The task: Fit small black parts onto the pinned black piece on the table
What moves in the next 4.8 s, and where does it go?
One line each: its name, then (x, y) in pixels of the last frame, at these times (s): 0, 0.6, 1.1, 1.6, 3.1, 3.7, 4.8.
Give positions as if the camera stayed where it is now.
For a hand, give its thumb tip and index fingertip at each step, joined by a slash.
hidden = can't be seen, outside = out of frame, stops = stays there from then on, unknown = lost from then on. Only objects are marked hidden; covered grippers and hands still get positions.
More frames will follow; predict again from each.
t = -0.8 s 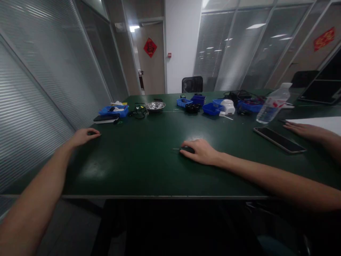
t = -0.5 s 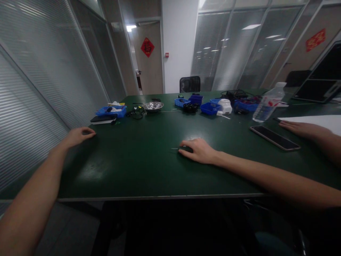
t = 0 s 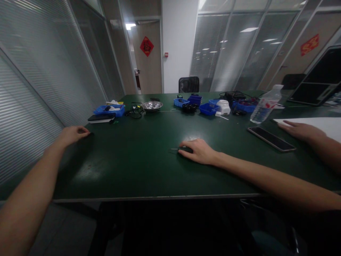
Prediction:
small black plastic part: (91, 134) (91, 134) (91, 134) (90, 133) (92, 133) (92, 134) (166, 153)
left hand: (90, 134)/(87, 133) (89, 133)/(86, 133) (89, 132)/(86, 133) (89, 133)/(87, 133) (90, 134)/(88, 133) (91, 134)/(89, 133) (167, 156)/(169, 147)

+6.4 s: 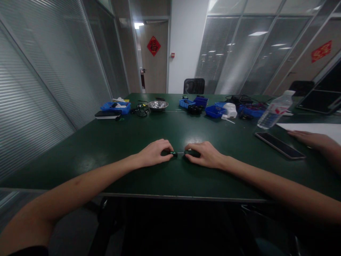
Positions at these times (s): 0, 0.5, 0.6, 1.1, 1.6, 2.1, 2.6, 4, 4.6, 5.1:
small black plastic part: (174, 154) (175, 156) (175, 157) (178, 156) (178, 155) (176, 155) (176, 155) (176, 155) (170, 158) (114, 129)
left hand: (173, 157)/(173, 154) (175, 158)/(174, 157) (176, 158)/(175, 157) (178, 159)/(179, 157) (178, 158)/(177, 155) (175, 159)/(176, 155) (163, 143)/(166, 136) (168, 146)/(172, 146) (169, 158)/(173, 157) (117, 129)/(114, 128)

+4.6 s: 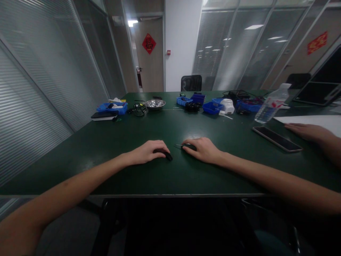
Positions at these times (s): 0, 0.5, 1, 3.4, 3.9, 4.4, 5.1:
small black plastic part: (168, 156) (112, 130) (108, 130) (106, 129) (116, 128) (174, 153) (172, 151)
left hand: (167, 157)/(171, 155) (114, 130)/(111, 129) (103, 132)/(99, 133) (110, 130)/(106, 128) (117, 131)/(115, 129) (174, 155)/(173, 154) (171, 155)/(172, 152)

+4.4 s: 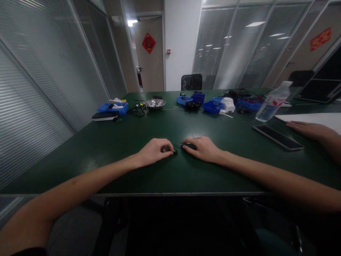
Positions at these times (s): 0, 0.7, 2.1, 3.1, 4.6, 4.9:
small black plastic part: (174, 152) (171, 151) (172, 151) (174, 154) (174, 154) (141, 136)
left hand: (173, 154)/(173, 153) (171, 154)/(171, 151) (170, 153)/(171, 151) (174, 157)/(173, 154) (170, 157)/(173, 154) (139, 139)/(141, 135)
right hand: (184, 148)/(182, 144) (185, 152)/(181, 148) (185, 155)/(179, 150) (185, 149)/(181, 144) (185, 145)/(184, 142) (185, 146)/(184, 142)

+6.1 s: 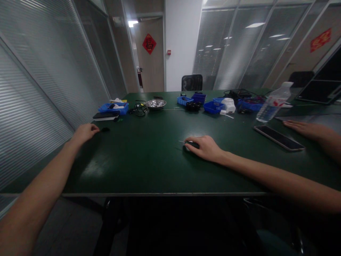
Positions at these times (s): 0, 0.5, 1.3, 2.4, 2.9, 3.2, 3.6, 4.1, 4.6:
left hand: (98, 131)/(98, 131) (97, 126)/(96, 126) (98, 127)/(98, 126) (104, 129)/(104, 127) (105, 129)/(104, 127) (105, 129)/(104, 127) (106, 130)/(106, 127) stops

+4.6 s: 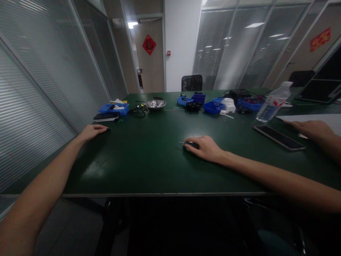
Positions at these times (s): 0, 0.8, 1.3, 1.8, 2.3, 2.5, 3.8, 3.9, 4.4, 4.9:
black-handled tool with metal pin: (192, 144) (192, 144) (191, 145) (191, 145) (190, 146) (190, 149) (189, 152) (189, 152) (191, 146) (192, 145)
small black plastic part: (107, 129) (107, 130) (108, 130) (108, 130) (132, 130) (167, 146) (178, 153) (178, 153) (176, 153) (172, 158)
right hand: (187, 146)/(185, 143) (187, 146)/(185, 143) (186, 146)/(185, 143) (186, 147)/(185, 143) (185, 148)/(184, 144) (185, 151)/(182, 146) (186, 156)/(181, 152) (186, 156)/(181, 152) (187, 147)/(185, 144) (187, 147)/(186, 143)

